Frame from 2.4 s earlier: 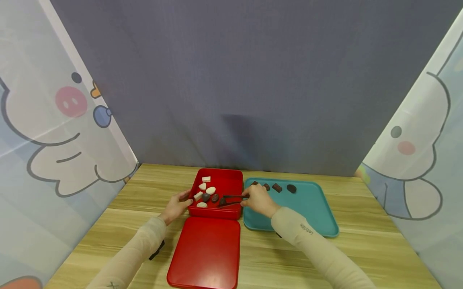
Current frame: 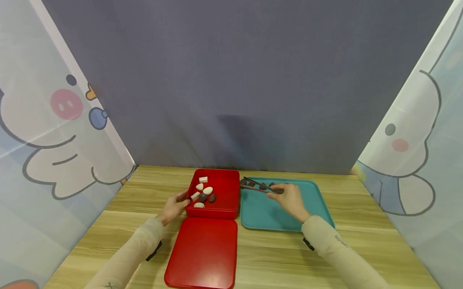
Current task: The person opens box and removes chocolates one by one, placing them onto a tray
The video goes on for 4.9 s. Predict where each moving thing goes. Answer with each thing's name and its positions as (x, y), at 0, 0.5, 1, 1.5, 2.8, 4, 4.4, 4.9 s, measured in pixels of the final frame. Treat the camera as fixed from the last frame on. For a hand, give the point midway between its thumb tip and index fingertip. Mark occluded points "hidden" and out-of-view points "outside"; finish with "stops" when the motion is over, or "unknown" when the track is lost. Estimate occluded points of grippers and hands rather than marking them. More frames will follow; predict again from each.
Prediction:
metal tongs: (262, 187) (267, 190) (269, 193) (268, 195) (268, 193) (245, 192) (239, 194) (233, 194)
dark oval chocolate: (244, 182) (249, 187) (251, 191) (250, 195) (250, 195) hidden hidden hidden
right hand: (269, 195) (276, 197) (277, 200) (275, 203) (277, 202) (253, 199) (246, 202) (239, 202)

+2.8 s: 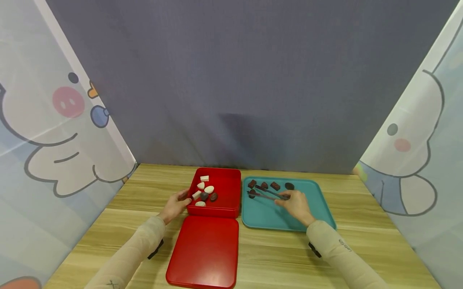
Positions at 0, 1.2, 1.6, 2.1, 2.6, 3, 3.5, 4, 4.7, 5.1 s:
metal tongs: (270, 193) (246, 191) (240, 193) (234, 194) (229, 196) stops
right hand: (278, 201) (254, 198) (247, 201) (240, 201) (235, 201) stops

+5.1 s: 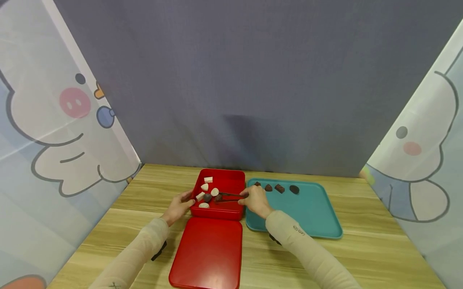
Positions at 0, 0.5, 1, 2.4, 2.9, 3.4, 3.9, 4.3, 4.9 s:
metal tongs: (232, 197) (234, 197) (240, 194) (273, 193) (281, 195) (287, 199) stops
brown oval chocolate: (218, 197) (219, 196) (222, 193) (252, 188) (260, 190) (267, 195) stops
right hand: (237, 201) (239, 202) (246, 202) (281, 202) (291, 204) (297, 208) stops

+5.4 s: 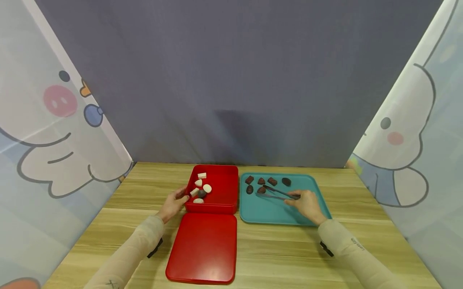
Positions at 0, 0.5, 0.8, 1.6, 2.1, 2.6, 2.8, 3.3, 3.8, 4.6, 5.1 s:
metal tongs: (279, 193) (273, 186) (263, 182) (231, 184) (223, 185) stops
right hand: (288, 201) (282, 194) (271, 189) (238, 190) (229, 190) stops

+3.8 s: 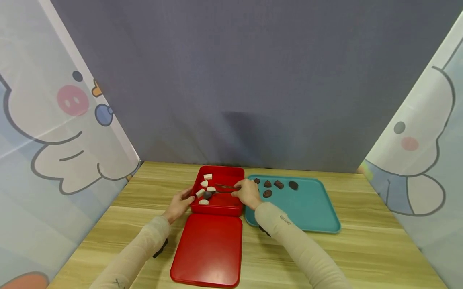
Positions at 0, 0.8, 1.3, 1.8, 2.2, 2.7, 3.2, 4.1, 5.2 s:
metal tongs: (226, 189) (227, 188) (227, 187) (230, 187) (237, 187) (246, 189) (257, 192) (271, 193) (290, 194)
white oval chocolate: (211, 189) (212, 186) (211, 183) (212, 183) (218, 182) (227, 184) (236, 186) (249, 185) (267, 185)
right hand: (231, 193) (231, 193) (232, 192) (235, 193) (243, 194) (254, 197) (264, 201) (279, 201) (299, 203)

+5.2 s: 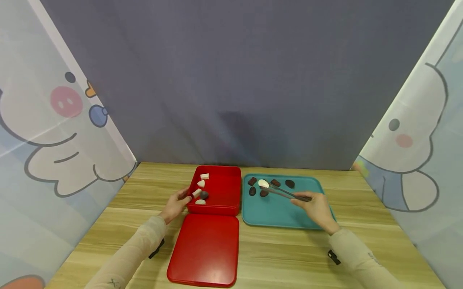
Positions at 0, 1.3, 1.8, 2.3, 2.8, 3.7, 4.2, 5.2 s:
metal tongs: (286, 193) (298, 199) (296, 199) (296, 199) (296, 197) (270, 184) (251, 184) (226, 189)
white oval chocolate: (263, 184) (278, 190) stops
right hand: (295, 201) (309, 207) (307, 208) (307, 209) (306, 206) (280, 193) (259, 191) (233, 196)

